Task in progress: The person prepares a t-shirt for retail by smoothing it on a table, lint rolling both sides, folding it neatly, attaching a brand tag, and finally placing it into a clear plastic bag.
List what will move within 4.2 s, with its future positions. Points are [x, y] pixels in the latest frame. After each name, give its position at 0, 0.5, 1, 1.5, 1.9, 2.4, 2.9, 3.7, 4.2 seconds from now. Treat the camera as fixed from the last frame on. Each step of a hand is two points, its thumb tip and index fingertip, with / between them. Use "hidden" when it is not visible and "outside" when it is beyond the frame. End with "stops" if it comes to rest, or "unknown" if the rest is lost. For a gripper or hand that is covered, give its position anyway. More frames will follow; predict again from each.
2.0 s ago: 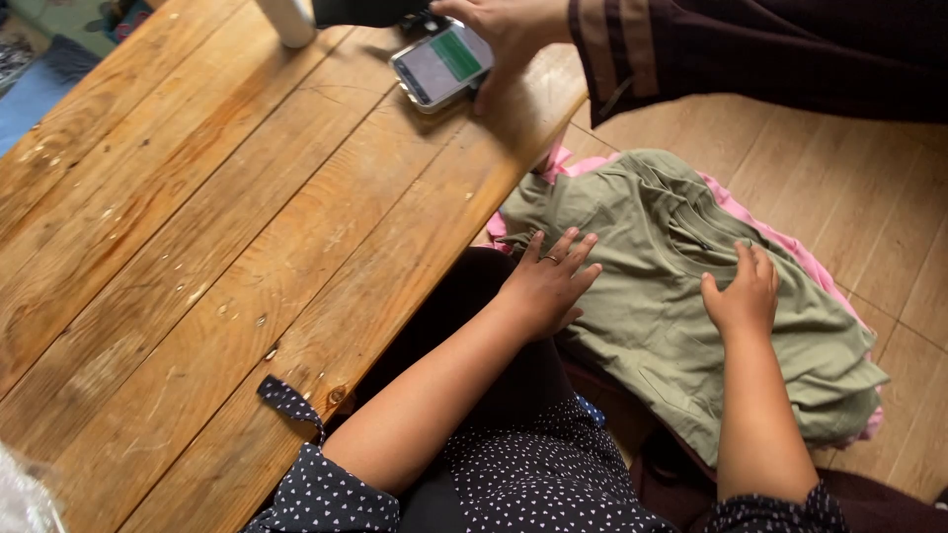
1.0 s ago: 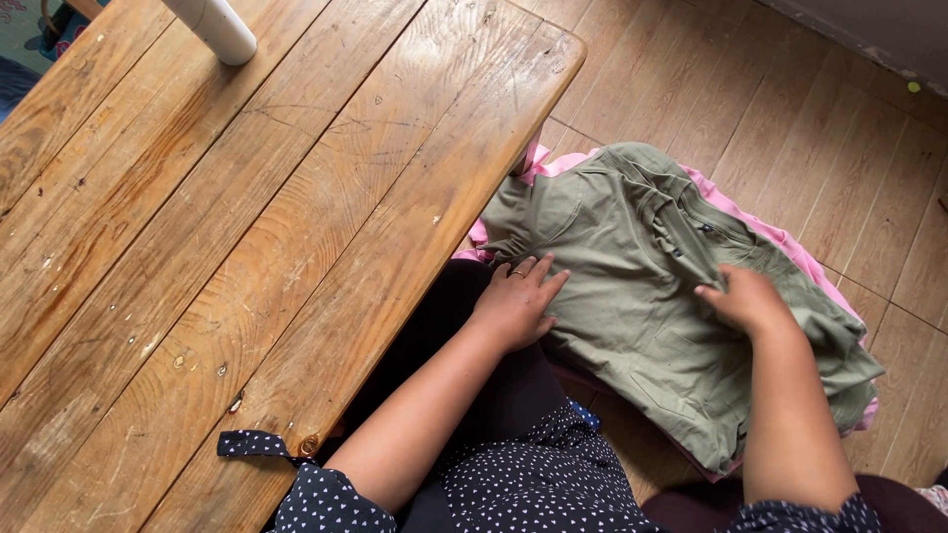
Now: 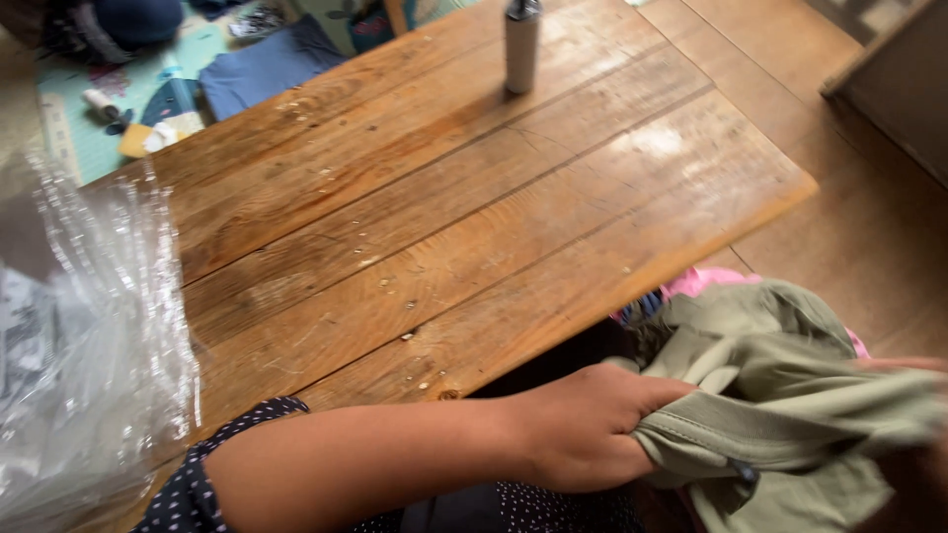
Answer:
olive green pocket t-shirt: [785, 429] [377, 274] [425, 293] [439, 263] [426, 266] [431, 267] [446, 274] [429, 222] [417, 184]
white lint roller with black handle: [521, 27] [521, 27] [521, 27] [521, 27] [521, 27] outside outside stops
left hand: [677, 452]/[699, 439] [82, 392]/[127, 327] [292, 368]/[225, 320] [317, 310]/[288, 270] [281, 311]/[214, 255] [219, 403]/[180, 374] [298, 472]/[286, 437] unknown
right hand: [804, 409]/[775, 377] outside [427, 281]/[396, 215] [392, 228]/[365, 179] outside outside [638, 230]/[674, 184] unknown

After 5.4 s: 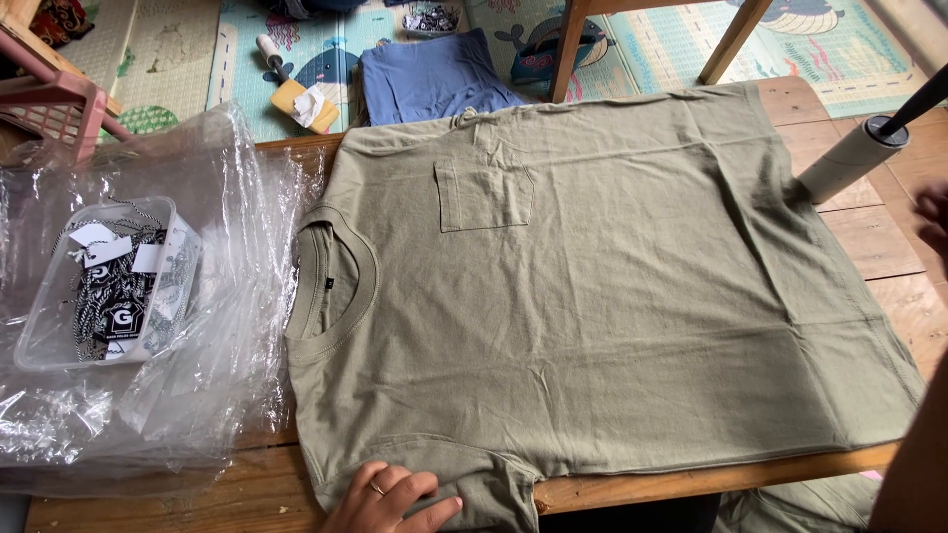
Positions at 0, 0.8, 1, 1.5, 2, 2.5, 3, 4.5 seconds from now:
white lint roller with black handle: [871, 145] [850, 268] [823, 254] [397, 392] [359, 151] [367, 301] [404, 298] [459, 56]
left hand: [438, 511]/[455, 503] outside outside/[455, 503] [427, 469]/[320, 370] [427, 474]/[324, 373] [423, 474]/[328, 372] [438, 452]/[359, 336] [446, 458]/[372, 315]
right hand: [940, 177]/[911, 162] [864, 356]/[878, 354] [881, 338]/[855, 338] [490, 363]/[470, 357] [444, 170]/[447, 165] [444, 281]/[433, 286] [518, 265]/[495, 277] [570, 121]/[558, 110]

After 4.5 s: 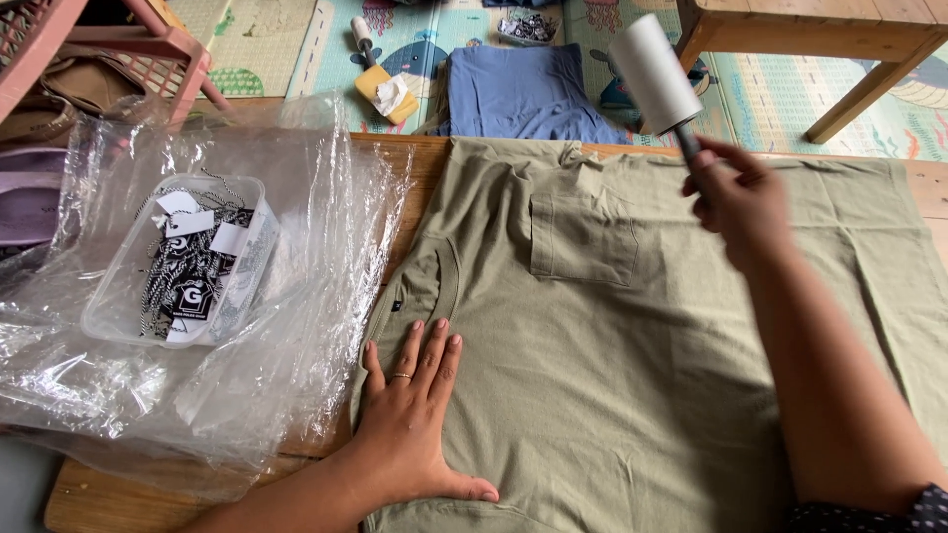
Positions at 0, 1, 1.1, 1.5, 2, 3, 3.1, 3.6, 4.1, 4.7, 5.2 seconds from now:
white lint roller with black handle: [667, 98] [690, 409] [654, 371] [696, 133] [698, 254] [833, 114] [857, 132] [906, 169] [741, 265] [797, 388] outside
left hand: [493, 496]/[452, 338] [491, 498]/[457, 337] [490, 497]/[456, 338] [487, 491]/[454, 338] [482, 490]/[454, 335] [563, 458]/[566, 335] [575, 449]/[576, 336] [573, 440]/[577, 331] [566, 464]/[575, 329] stops
right hand: [698, 163]/[684, 148] [737, 346]/[709, 347] [710, 336]/[686, 334] [757, 178]/[740, 166] [770, 278]/[755, 272] [878, 183]/[861, 165] [911, 194]/[885, 187] outside/[936, 225] [817, 279]/[802, 277] [865, 351]/[847, 353] [932, 197]/[931, 202]

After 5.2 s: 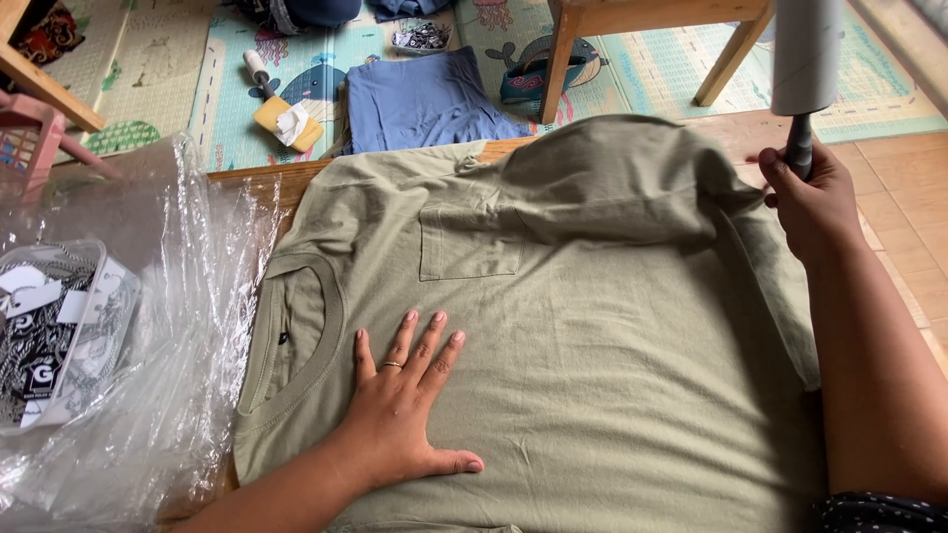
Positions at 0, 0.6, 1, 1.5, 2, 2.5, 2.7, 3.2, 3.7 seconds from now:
white lint roller with black handle: [806, 81] [729, 132] [800, 91] [751, 154] [745, 174] [690, 290] [681, 162] [704, 254] [870, 128]
left hand: [481, 467]/[457, 333] [480, 462]/[457, 333] [478, 462]/[457, 333] [409, 348]/[372, 274] [457, 418]/[429, 314] [484, 489]/[483, 363] stops
right hand: [769, 153]/[770, 156] [734, 216]/[748, 203] [779, 163]/[794, 141] [754, 217]/[778, 220] [815, 205]/[794, 222] [747, 260]/[743, 260] [745, 184]/[747, 180] [783, 257]/[764, 243] [926, 211]/[908, 201]

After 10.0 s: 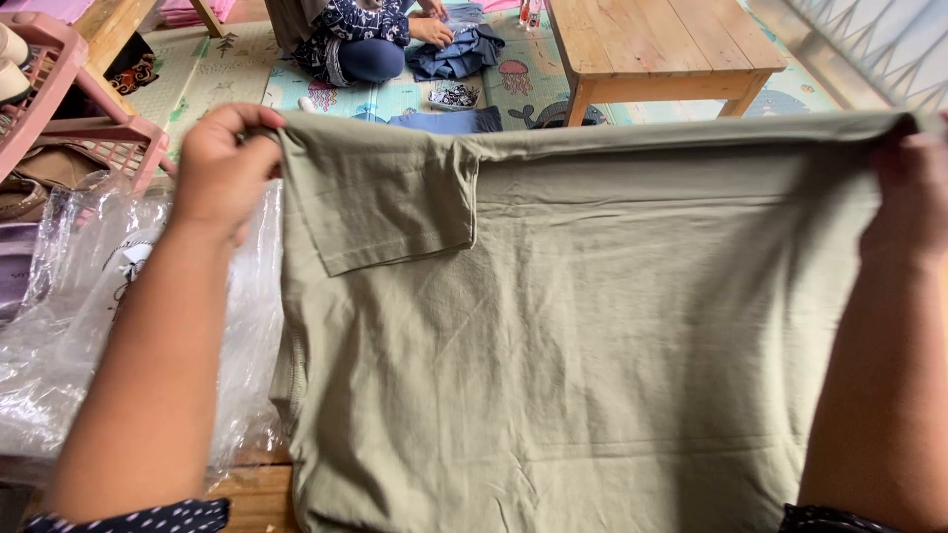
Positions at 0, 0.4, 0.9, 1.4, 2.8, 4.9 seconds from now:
olive green pocket t-shirt: [555, 341] [537, 354] [532, 360] [533, 356] [547, 364] [547, 364]
left hand: [276, 151]/[279, 129] [361, 220]/[359, 197] [377, 235]/[356, 236] [387, 218]/[347, 198] [432, 395]/[424, 361] outside
right hand: [884, 156]/[908, 121] [719, 219]/[741, 194] [717, 217]/[723, 221] [732, 210]/[742, 199] [664, 236]/[695, 188] [792, 475]/[808, 420]

